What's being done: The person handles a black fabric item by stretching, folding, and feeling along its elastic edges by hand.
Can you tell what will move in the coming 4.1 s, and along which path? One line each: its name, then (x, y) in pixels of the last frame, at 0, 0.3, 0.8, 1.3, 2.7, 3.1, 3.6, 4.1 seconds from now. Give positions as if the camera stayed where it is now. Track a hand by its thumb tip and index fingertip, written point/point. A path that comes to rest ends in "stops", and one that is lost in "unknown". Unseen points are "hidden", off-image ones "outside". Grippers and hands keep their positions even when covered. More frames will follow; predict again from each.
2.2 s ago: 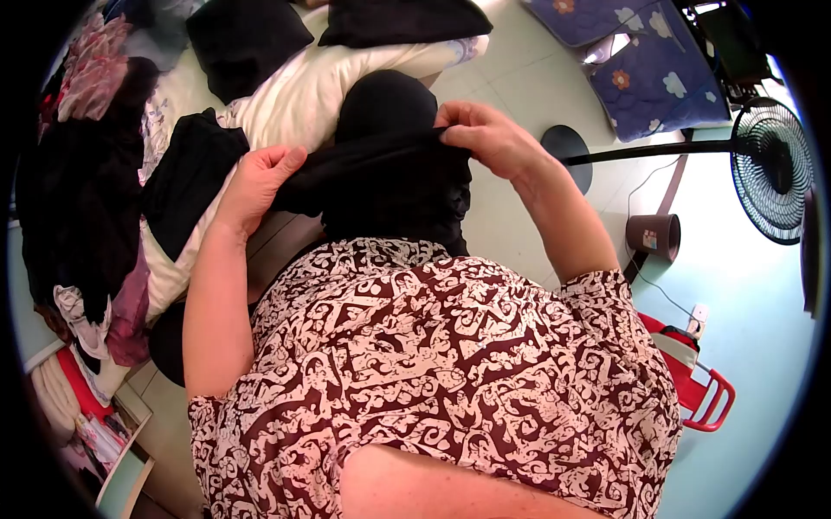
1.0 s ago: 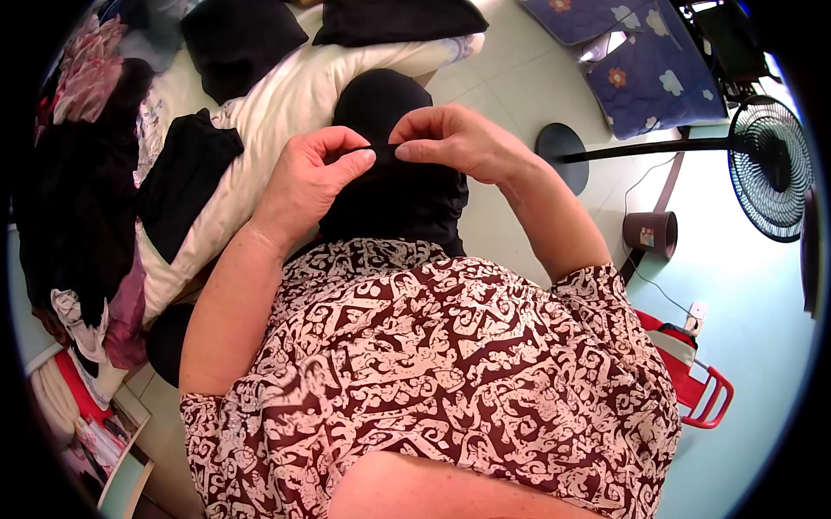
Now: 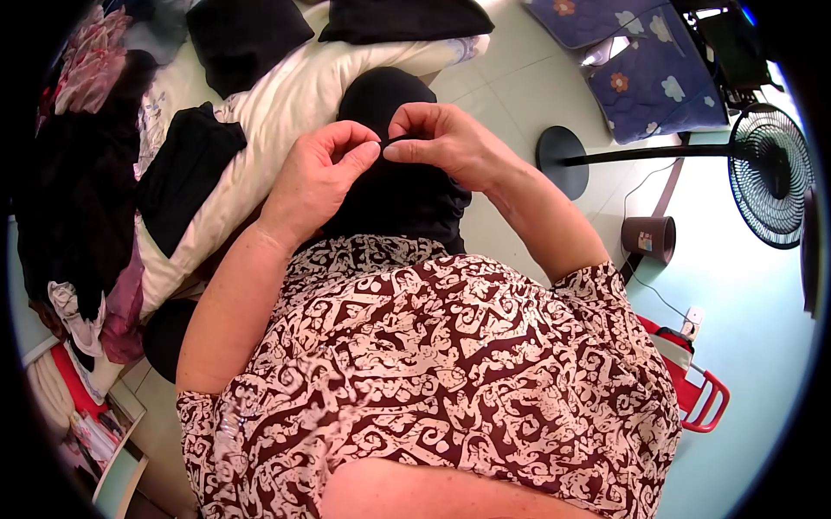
black fabric garment: (395, 192) (395, 192) (400, 194) (403, 194) (389, 177) (382, 175) (395, 185) (396, 178)
left hand: (375, 148)/(376, 147) (372, 154)/(385, 144) (400, 149)/(399, 150) (396, 157)/(397, 162) (327, 182)/(337, 163) (303, 167)/(308, 159) (410, 142)/(405, 141) (387, 130)/(389, 126)
right hand: (386, 153)/(393, 148) (377, 152)/(404, 151) (381, 112)/(383, 142) (408, 148)/(401, 146) (457, 128)/(447, 125) (448, 128)/(435, 125) (403, 131)/(421, 135) (403, 134)/(408, 138)

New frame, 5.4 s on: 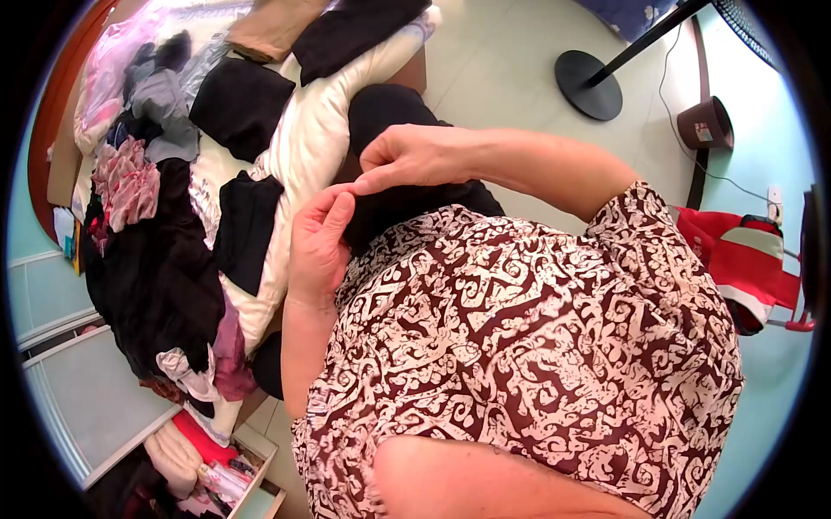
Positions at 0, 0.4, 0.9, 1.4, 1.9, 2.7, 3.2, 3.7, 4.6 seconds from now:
left hand: (346, 197)/(356, 184) (392, 197)/(391, 187) (376, 197)/(379, 186) (353, 193)/(351, 185) (354, 191)/(351, 184) (354, 194)/(354, 207) (358, 199)/(360, 195) stops
right hand: (356, 192)/(387, 192) (357, 197)/(395, 201) (401, 182)/(399, 179) (355, 186)/(363, 182) (361, 187)/(363, 180) (375, 187)/(370, 176) (382, 182)/(370, 174) (371, 194)/(362, 189) (364, 191)/(358, 188)

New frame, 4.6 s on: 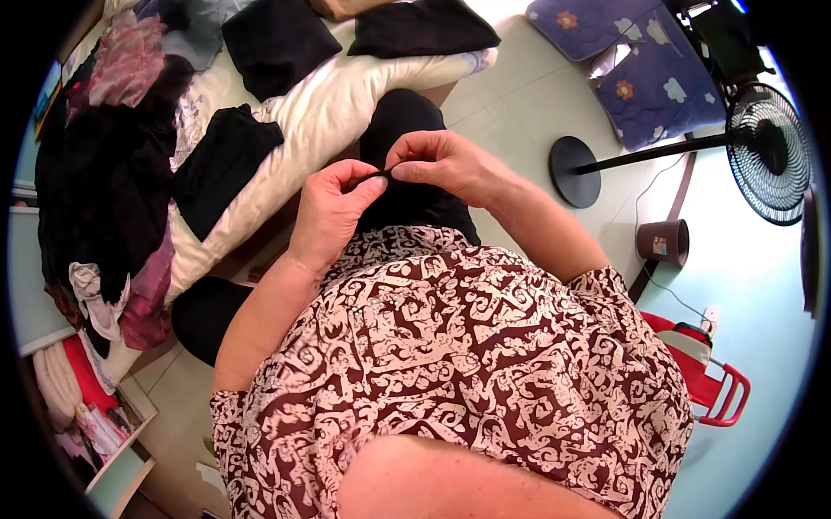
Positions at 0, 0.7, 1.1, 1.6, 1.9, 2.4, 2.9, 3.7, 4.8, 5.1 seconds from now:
black fabric garment: (408, 202) (422, 206) (417, 197) (415, 198) (414, 200) (394, 178) (504, 135) (438, 191) (437, 197) (437, 198)
left hand: (381, 179)/(382, 178) (405, 185)/(399, 180) (396, 185)/(395, 184) (391, 180)/(391, 183) (389, 182)/(390, 183) (368, 144)/(371, 135) (494, 101)/(501, 89) (423, 163)/(420, 164) (424, 179)/(425, 166) (424, 174)/(420, 177)
right hand: (397, 175)/(388, 171) (390, 177)/(408, 178) (387, 158)/(389, 177) (402, 168)/(398, 169) (393, 171)/(399, 174) (440, 184)/(451, 169) (586, 91)/(570, 71) (432, 161)/(426, 166) (416, 170)/(435, 179) (427, 175)/(434, 180)

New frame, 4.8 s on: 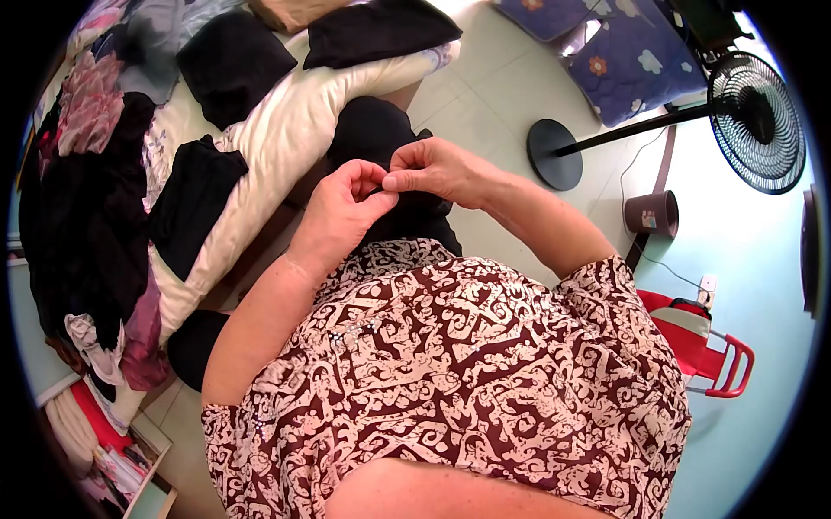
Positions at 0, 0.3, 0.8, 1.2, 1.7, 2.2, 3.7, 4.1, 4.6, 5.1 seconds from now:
left hand: (392, 196)/(391, 182) (391, 190)/(388, 193) (391, 194)/(391, 191) (388, 193)/(385, 182) (381, 189)/(388, 180) (391, 192)/(391, 187) (403, 206)/(387, 202) (399, 197)/(391, 197) (391, 187)/(386, 193) (390, 183)/(390, 183)
right hand: (381, 189)/(404, 193) (394, 192)/(403, 194) (395, 191)/(405, 193) (397, 182)/(394, 183) (392, 178)/(405, 191) (391, 180)/(412, 179) (397, 200)/(391, 200) (412, 195)/(398, 193) (396, 195)/(397, 192) (397, 190)/(413, 191)

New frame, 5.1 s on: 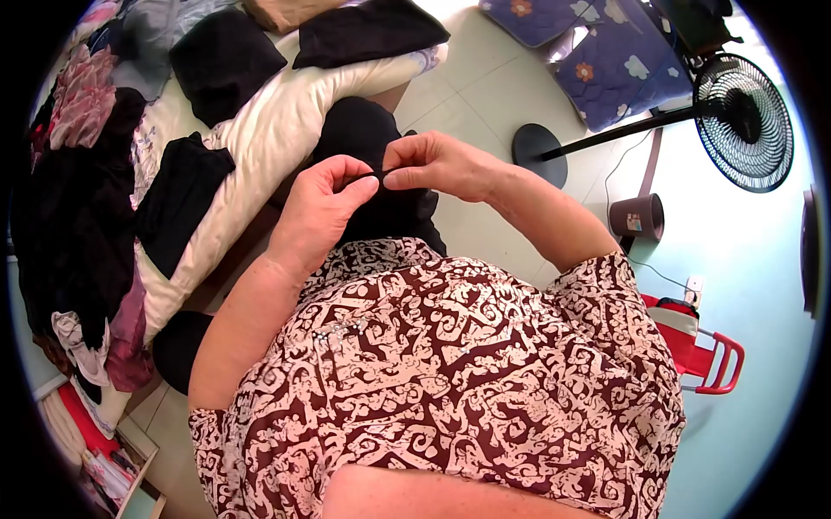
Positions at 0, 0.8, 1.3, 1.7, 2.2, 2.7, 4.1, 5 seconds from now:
black fabric garment: (391, 209) (396, 215) (393, 209) (391, 213) (392, 211) (394, 216) (397, 218) (374, 191)
left hand: (377, 179)/(377, 179) (384, 192)/(381, 187) (375, 181)/(368, 195) (375, 177)/(362, 196) (373, 179)/(370, 194) (382, 178)/(383, 190) (393, 196)/(375, 196) (318, 196)/(314, 200)
right hand: (384, 187)/(400, 188) (360, 167)/(391, 188) (385, 185)/(379, 182) (373, 187)/(379, 192) (382, 183)/(389, 186) (373, 170)/(391, 181) (389, 193)/(380, 193) (433, 153)/(422, 152)

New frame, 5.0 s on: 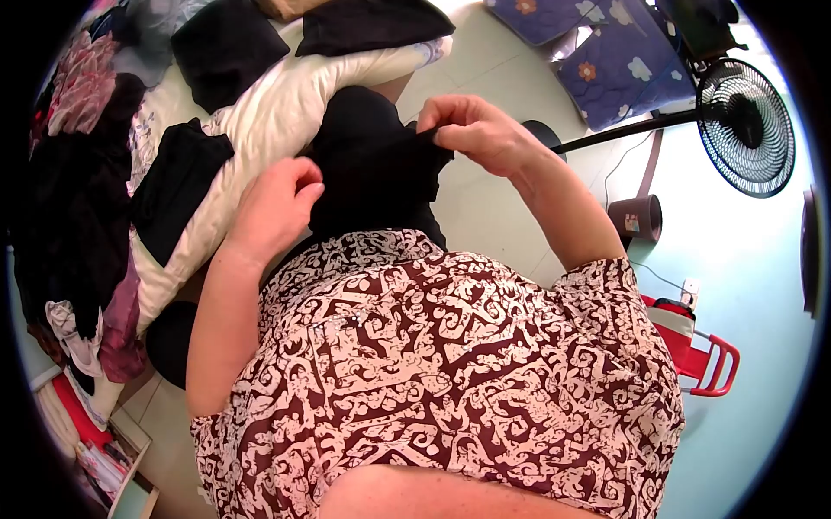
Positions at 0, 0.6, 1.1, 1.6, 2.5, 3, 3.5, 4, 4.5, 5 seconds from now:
black fabric garment: (377, 179) (390, 193) (384, 200) (385, 204) (385, 199) (384, 195) (406, 191) (403, 187) (391, 181) (384, 189)
left hand: (318, 183)/(314, 187) (378, 156)/(374, 165) (379, 168)/(365, 172) (382, 171)/(361, 179) (365, 172)/(361, 173) (365, 158)/(359, 165) (364, 162)/(361, 165) (362, 167)/(359, 162) (341, 153)/(342, 147) (350, 163)/(345, 155)
right hand: (438, 143)/(426, 140) (399, 154)/(387, 154) (378, 170)/(371, 170) (370, 179)/(365, 176) (378, 167)/(375, 162) (373, 159)/(378, 160) (373, 162)/(371, 161) (369, 167)/(373, 170) (382, 152)/(373, 153) (363, 154)/(362, 153)

